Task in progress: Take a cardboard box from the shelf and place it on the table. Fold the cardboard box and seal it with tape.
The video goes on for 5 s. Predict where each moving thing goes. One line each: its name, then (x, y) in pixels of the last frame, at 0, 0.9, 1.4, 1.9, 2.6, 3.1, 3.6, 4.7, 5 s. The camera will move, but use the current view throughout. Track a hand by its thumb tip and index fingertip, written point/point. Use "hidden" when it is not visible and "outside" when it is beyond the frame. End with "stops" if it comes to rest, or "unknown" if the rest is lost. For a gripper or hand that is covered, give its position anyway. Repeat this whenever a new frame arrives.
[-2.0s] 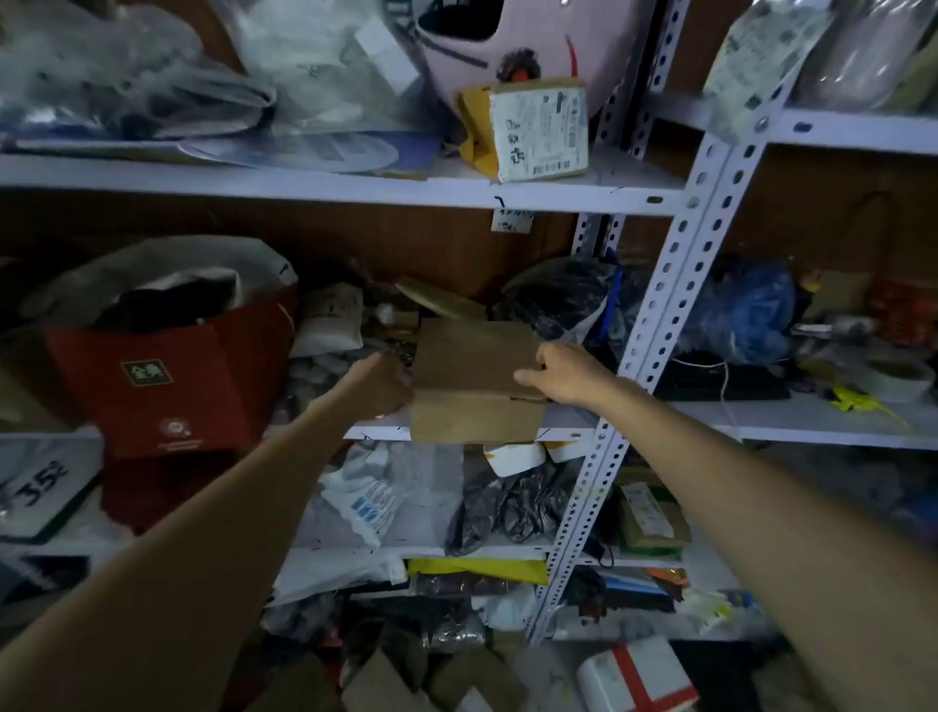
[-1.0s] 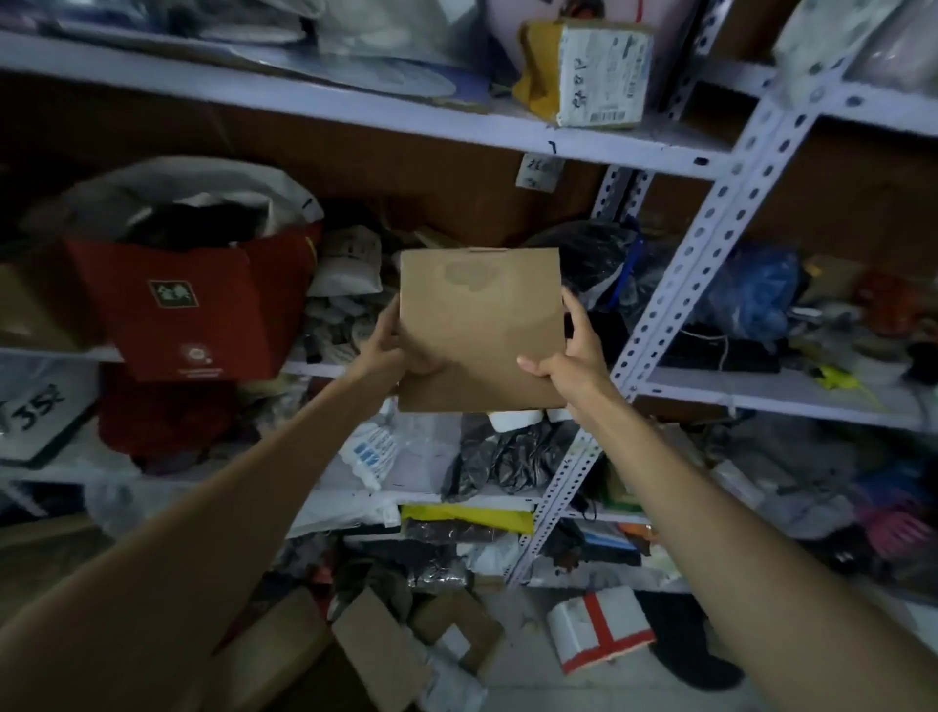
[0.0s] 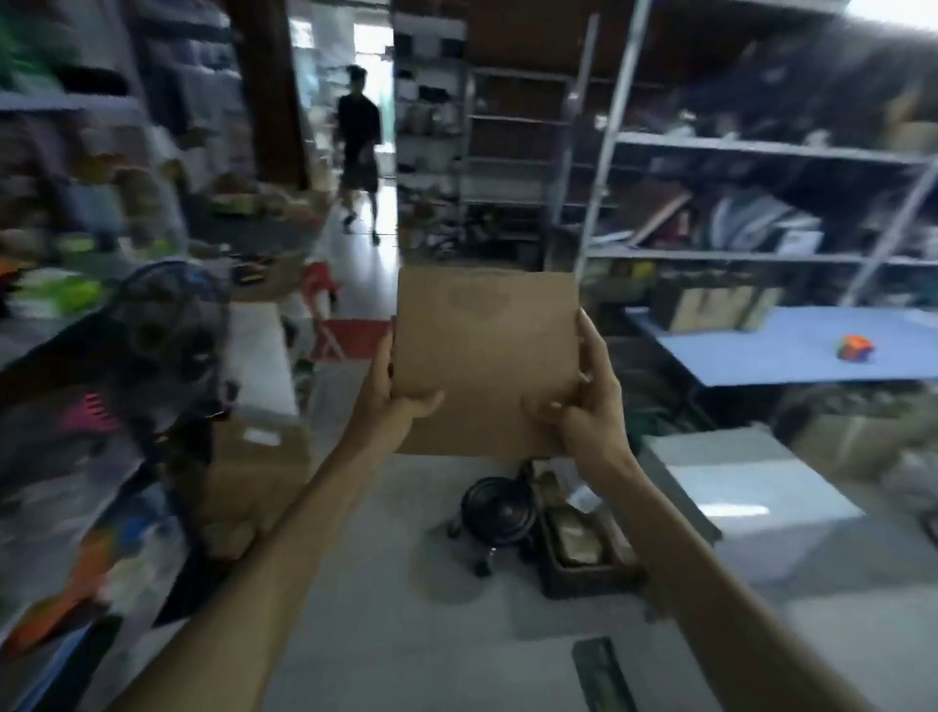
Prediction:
closed brown cardboard box: (487, 361) outside outside outside outside outside (870, 301) (821, 336) (811, 341)
left hand: (444, 392)/(400, 322) outside outside outside outside outside/(934, 302) (865, 307)/(836, 295) (805, 327)/(785, 320) (799, 328)/(788, 314)
right hand: (547, 410)/(574, 317) outside outside outside outside outside (887, 306)/(877, 287) (835, 328)/(836, 333) (835, 332)/(825, 329)

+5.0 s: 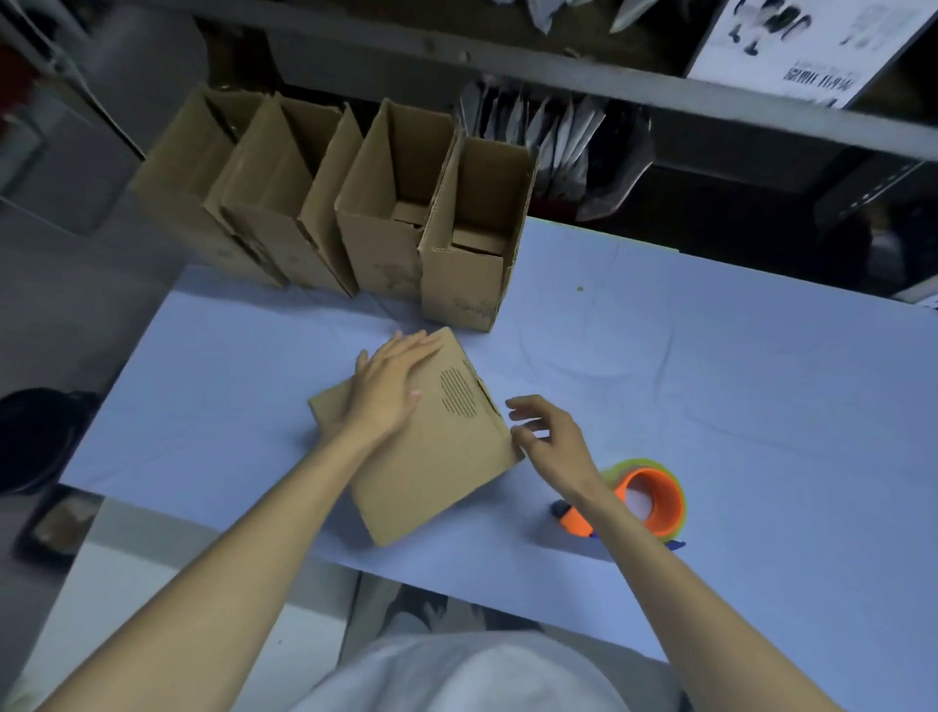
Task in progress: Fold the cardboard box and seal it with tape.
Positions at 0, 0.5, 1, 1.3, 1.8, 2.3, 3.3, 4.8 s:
closed brown cardboard box: (418, 436) (400, 435) (404, 435) (398, 442) (391, 433) (407, 434) (400, 442) (400, 442)
orange and blue tape dispenser: (627, 505) (627, 505) (627, 505) (627, 505) (627, 505) (621, 499) (571, 427) (541, 432)
left hand: (413, 387)/(432, 326) (479, 471)/(462, 368) (470, 382)/(474, 375) (470, 389)/(475, 380) (475, 400)/(444, 339) (483, 423)/(464, 354) (512, 455)/(534, 429) (467, 416)/(470, 429)
right hand: (520, 431)/(504, 410) (475, 431)/(476, 420) (477, 407)/(474, 413) (477, 414)/(475, 423) (483, 447)/(479, 454) (598, 506)/(627, 493) (559, 477)/(587, 460) (557, 487)/(548, 426)

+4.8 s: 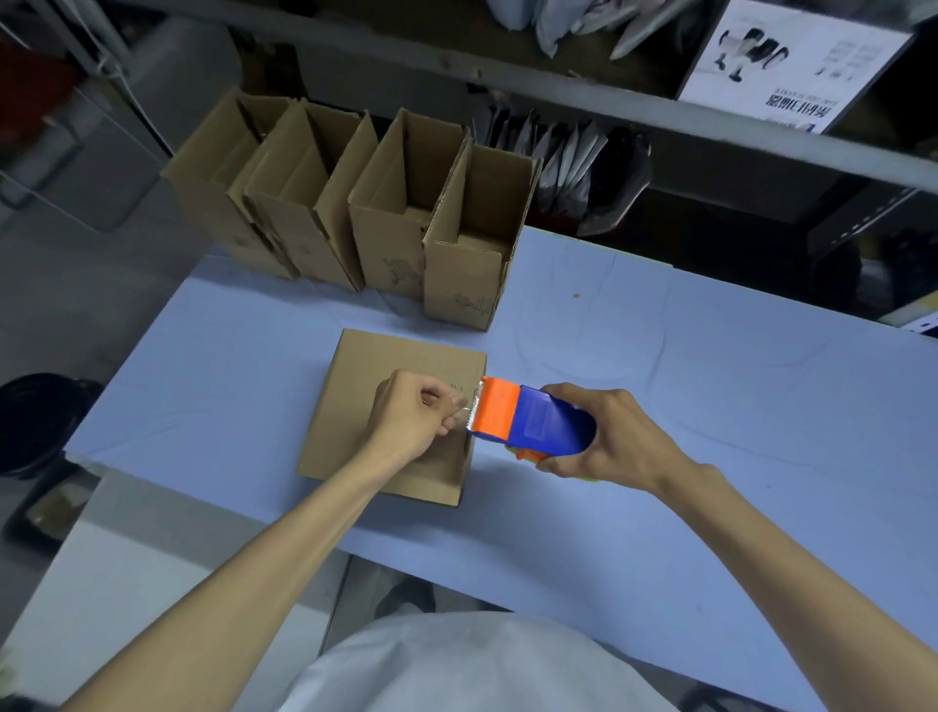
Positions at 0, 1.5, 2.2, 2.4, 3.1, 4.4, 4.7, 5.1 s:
orange and blue tape dispenser: (531, 420) (538, 413) (519, 410) (513, 410) (616, 426) (572, 412) (575, 408) (551, 418)
left hand: (459, 397)/(461, 409) (460, 402)/(427, 407) (454, 403)/(470, 389) (449, 408)/(467, 392) (446, 409)/(462, 392) (516, 379)/(529, 386) (497, 361)/(515, 377) (489, 385)/(503, 387)
right hand: (540, 464)/(535, 407) (561, 439)/(552, 405) (536, 422)/(541, 397) (527, 416)/(530, 393) (563, 428)/(547, 413) (563, 453)/(570, 379) (563, 448)/(574, 375) (553, 469)/(572, 400)

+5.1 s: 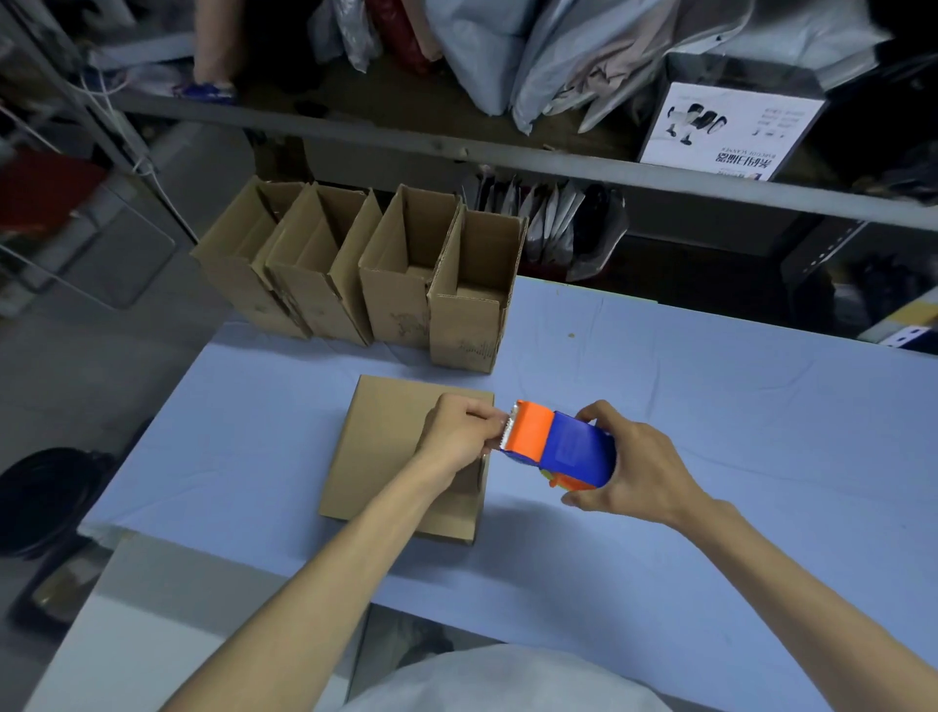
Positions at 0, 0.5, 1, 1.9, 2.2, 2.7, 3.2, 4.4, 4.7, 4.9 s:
orange and blue tape dispenser: (558, 446) (565, 443) (598, 450) (580, 472) (578, 474) (567, 477) (548, 467) (581, 447) stops
left hand: (498, 420)/(511, 421) (492, 422)/(498, 428) (458, 436)/(450, 438) (440, 447)/(429, 442) (438, 449)/(420, 406) (463, 472)/(475, 437) (484, 484)/(499, 446) (474, 434)/(485, 423) (505, 428)/(489, 384) (507, 448)/(491, 383)
right hand: (564, 496)/(576, 429) (559, 477)/(569, 429) (612, 488)/(609, 449) (595, 506)/(594, 473) (595, 507)/(585, 465) (561, 493)/(577, 466) (524, 467)/(530, 449) (582, 495)/(590, 452) (574, 484)/(573, 449) (549, 474)/(554, 451)

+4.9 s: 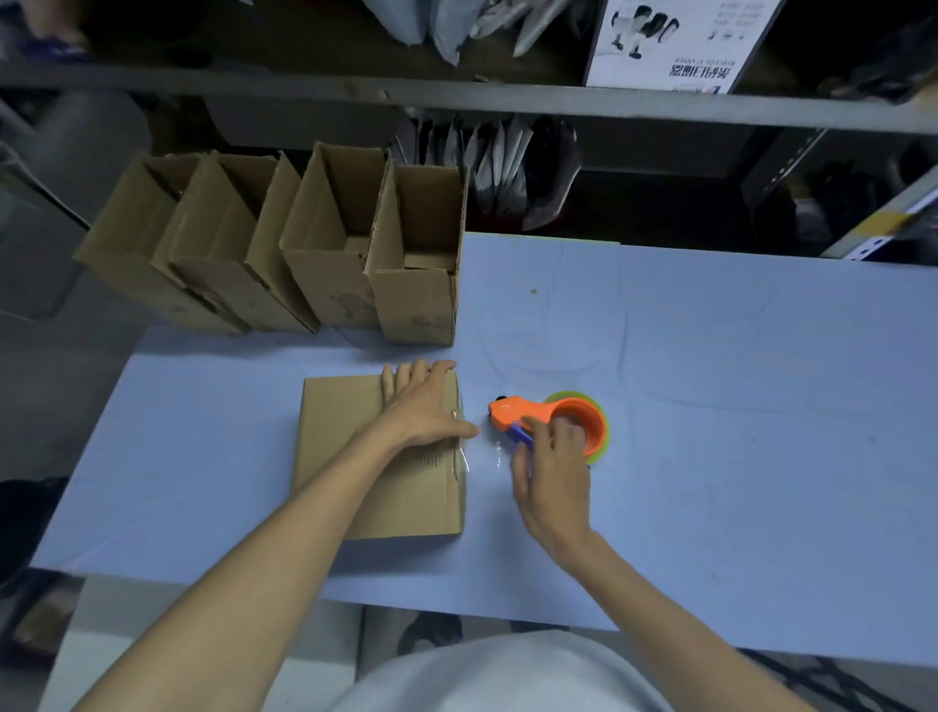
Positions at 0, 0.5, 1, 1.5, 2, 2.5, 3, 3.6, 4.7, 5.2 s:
closed brown cardboard box: (380, 455) (363, 463) (363, 479) (394, 421) (402, 434) (407, 421) (400, 410) (403, 404) (397, 415) (359, 410)
orange and blue tape dispenser: (548, 427) (538, 447) stops
left hand: (476, 428)/(451, 360) (445, 388)/(444, 372) (439, 403)/(400, 391) (344, 392)/(298, 382) (388, 409)/(328, 383) (382, 390)/(339, 366) (393, 390)/(389, 387) (389, 380)/(383, 367) (368, 394)/(366, 406) (273, 355)/(268, 360)
right hand: (523, 450)/(526, 425) (451, 476)/(458, 470) (440, 463)/(426, 484) (437, 377)/(504, 319) (420, 416)/(473, 356) (451, 364)/(480, 360) (408, 390)/(407, 379) (419, 376)/(415, 358) (428, 402)/(423, 400) (458, 432)/(462, 404)

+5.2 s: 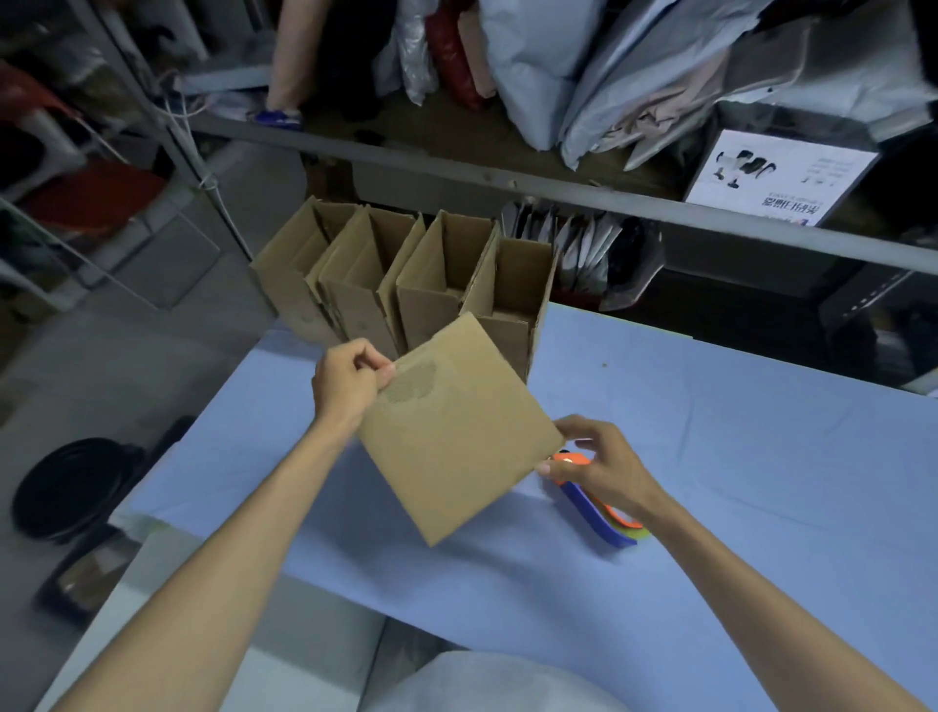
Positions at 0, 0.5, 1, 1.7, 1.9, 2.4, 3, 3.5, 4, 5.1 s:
closed brown cardboard box: (456, 427) (462, 454) (442, 476) (434, 472) (438, 481) (432, 468) stops
orange and blue tape dispenser: (598, 501) (598, 501) (598, 501) (598, 501) (620, 479) (617, 483) (605, 458) (577, 504) (574, 487) (620, 452)
left hand: (389, 369)/(387, 371) (411, 371)/(427, 386) (452, 427)/(448, 385) (500, 521)/(494, 429) (488, 568)/(499, 444) (491, 541)/(499, 431) (516, 447)/(549, 435) (520, 468)/(527, 475) (506, 457)/(511, 461) (479, 440)/(471, 445)
right hand: (533, 467)/(539, 444) (522, 387)/(518, 402) (525, 452)/(533, 452) (536, 539)/(533, 530) (575, 514)/(573, 498) (592, 505)/(594, 488) (584, 496)/(609, 487) (567, 560)/(581, 495) (553, 523)/(575, 487) (605, 507)/(625, 475)

